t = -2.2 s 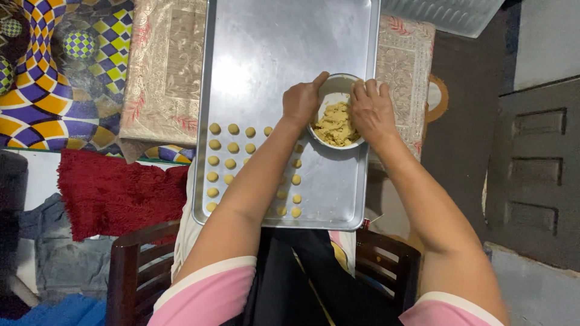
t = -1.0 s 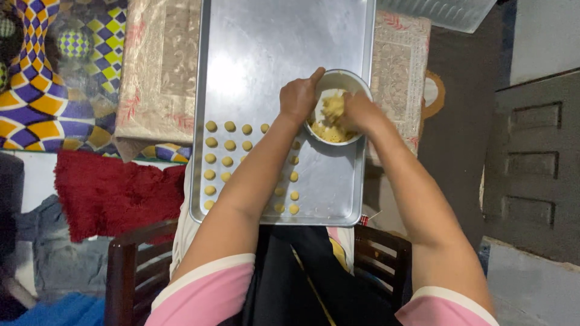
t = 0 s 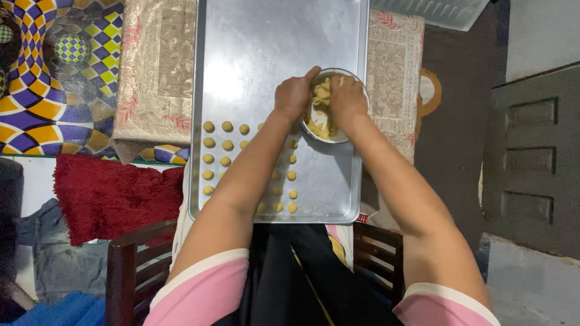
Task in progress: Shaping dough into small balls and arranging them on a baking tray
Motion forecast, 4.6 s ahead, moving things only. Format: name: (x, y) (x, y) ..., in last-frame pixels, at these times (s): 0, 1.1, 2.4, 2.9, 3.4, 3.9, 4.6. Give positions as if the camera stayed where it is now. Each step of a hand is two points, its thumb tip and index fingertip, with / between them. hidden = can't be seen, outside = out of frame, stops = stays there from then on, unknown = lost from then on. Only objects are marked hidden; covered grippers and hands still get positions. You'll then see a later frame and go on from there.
white bowl: (334, 106) (331, 106) (330, 106) (328, 102) (333, 106) (338, 121) (338, 121)
mass of yellow dough: (322, 104) (322, 110) (318, 114) (320, 109) (324, 112) (326, 120) (332, 125)
left hand: (307, 86)/(319, 67) (311, 84)/(320, 69) (310, 84)/(320, 68) (310, 82)/(320, 67) (313, 83)/(320, 68) (304, 87)/(298, 81) (258, 96)/(249, 84)
right hand: (335, 100)/(337, 77) (331, 121)/(327, 98) (316, 122)/(321, 97) (324, 116)/(329, 93) (335, 111)/(336, 102) (329, 118)/(335, 89) (336, 155)/(338, 149)

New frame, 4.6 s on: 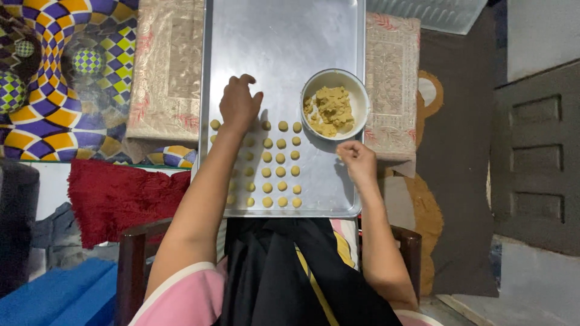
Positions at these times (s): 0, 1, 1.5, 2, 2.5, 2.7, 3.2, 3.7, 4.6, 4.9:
large metal baking tray: (284, 96) (298, 99) (294, 90) (299, 90) (299, 90) (300, 92) (298, 97) (299, 126) (295, 134) (295, 134)
white bowl: (334, 104) (334, 104) (334, 104) (334, 104) (352, 105) (360, 98) (358, 112) (350, 149) (349, 160) (349, 160)
mass of yellow dough: (331, 110) (331, 110) (331, 110) (331, 110) (331, 110) (331, 110) (331, 110) (331, 110) (334, 152) (340, 174)
left hand: (261, 95)/(252, 83) (218, 60)/(217, 57) (274, 30)/(271, 20) (313, 77)/(313, 67) (295, 137)/(296, 132) (321, 166)/(318, 158) (321, 172)/(322, 173) (322, 205)/(317, 207) (318, 178)/(313, 177) (320, 156)/(319, 154)
right hand: (337, 150)/(339, 145) (352, 164)/(356, 173) (297, 187)/(297, 190) (333, 122)/(342, 107) (377, 103)/(385, 101) (366, 121)/(362, 117) (350, 154)/(349, 145) (332, 183)/(334, 179) (330, 169)/(329, 164) (344, 153)/(339, 144)

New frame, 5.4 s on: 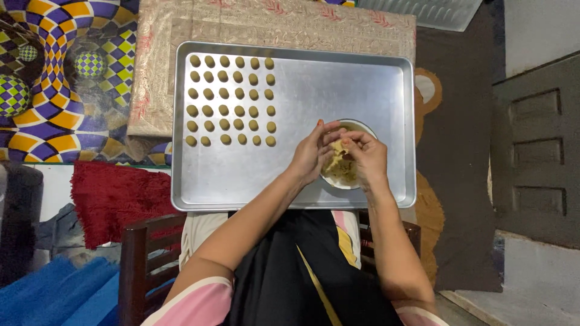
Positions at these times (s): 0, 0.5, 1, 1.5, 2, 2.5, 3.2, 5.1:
small yellow dough ball: (338, 146) (327, 149) (326, 152) (319, 153) (308, 152) (317, 154) (333, 158) hidden
left hand: (323, 121)/(340, 122) (325, 122)/(346, 123) (331, 134)/(344, 127) (325, 139)/(337, 125) (308, 128)/(319, 122) (317, 130)/(331, 121) (335, 129)/(354, 122) (326, 113)/(361, 116)
right hand: (343, 139)/(344, 134) (325, 155)/(330, 144) (331, 152)/(334, 147) (343, 146)/(345, 144) (340, 150)/(344, 151) (343, 144)/(342, 136) (335, 141)/(340, 129) (335, 144)/(359, 94)

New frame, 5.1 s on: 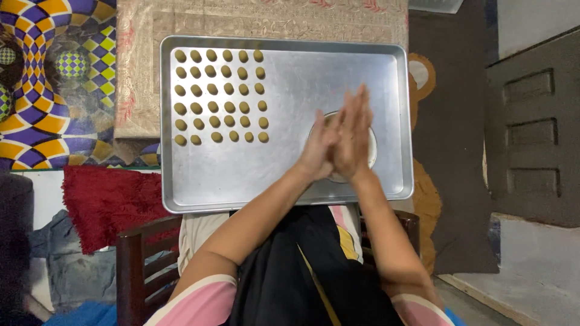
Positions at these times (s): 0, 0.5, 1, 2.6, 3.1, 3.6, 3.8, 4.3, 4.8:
small yellow dough ball: hidden hidden hidden hidden hidden (316, 145) (295, 138) (301, 142) (300, 142)
left hand: (320, 107)/(355, 108) (315, 118)/(344, 101) (327, 114)/(361, 113) (321, 109)/(358, 108) (306, 104)/(349, 99) (308, 115)/(331, 110) (293, 113)/(308, 104) (299, 118)/(314, 111) (299, 120)/(314, 112)
right hand: (330, 139)/(352, 87) (309, 176)/(323, 112) (332, 150)/(352, 92) (319, 132)/(344, 88) (317, 173)/(333, 105) (381, 146)/(366, 95) (378, 149)/(359, 116) (326, 185)/(314, 171) (326, 179)/(322, 184)

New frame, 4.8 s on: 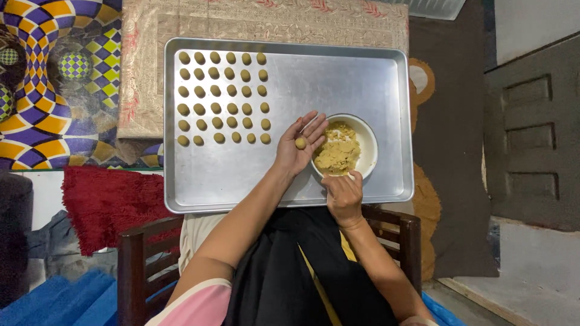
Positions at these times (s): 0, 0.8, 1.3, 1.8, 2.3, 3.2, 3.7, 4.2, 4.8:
small yellow dough ball: (301, 142) (303, 142) (305, 144) (305, 144) (305, 145) (305, 144) (318, 152) hidden hidden
left hand: (300, 120)/(314, 112) (301, 117)/(319, 109) (305, 120)/(321, 112) (305, 122)/(321, 113) (304, 124)/(320, 115) (305, 124)/(319, 114) (312, 120)/(338, 116) (308, 112)/(349, 106) (327, 114)/(358, 119)
right hand: (327, 178)/(323, 183) (349, 167)/(347, 147) (350, 158)/(353, 139) (339, 155)/(347, 140) (327, 163)/(333, 163) (305, 211)/(316, 175) (332, 155)/(332, 126) (326, 141)/(343, 93) (328, 123)/(340, 92)

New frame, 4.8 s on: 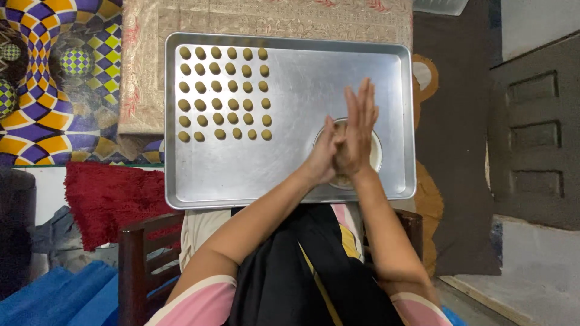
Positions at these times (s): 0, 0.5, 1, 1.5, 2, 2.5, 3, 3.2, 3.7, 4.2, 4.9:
small yellow dough ball: hidden hidden hidden hidden hidden hidden hidden hidden (317, 144) (331, 138) (337, 145)
left hand: (328, 112)/(359, 117) (309, 103)/(345, 92) (334, 129)/(350, 93) (313, 95)/(349, 90) (309, 122)/(334, 97) (303, 101)/(343, 93) (298, 99)/(334, 87) (300, 100)/(340, 93) (295, 107)/(335, 105) (326, 131)/(334, 137) (339, 145)/(339, 148)
right hand: (329, 122)/(342, 90) (315, 136)/(332, 100) (329, 143)/(335, 86) (317, 134)/(335, 76) (315, 136)/(324, 86) (312, 134)/(329, 81) (295, 163)/(300, 102) (305, 141)/(319, 89) (321, 139)/(321, 111) (323, 144)/(334, 135) (334, 147)/(338, 138)

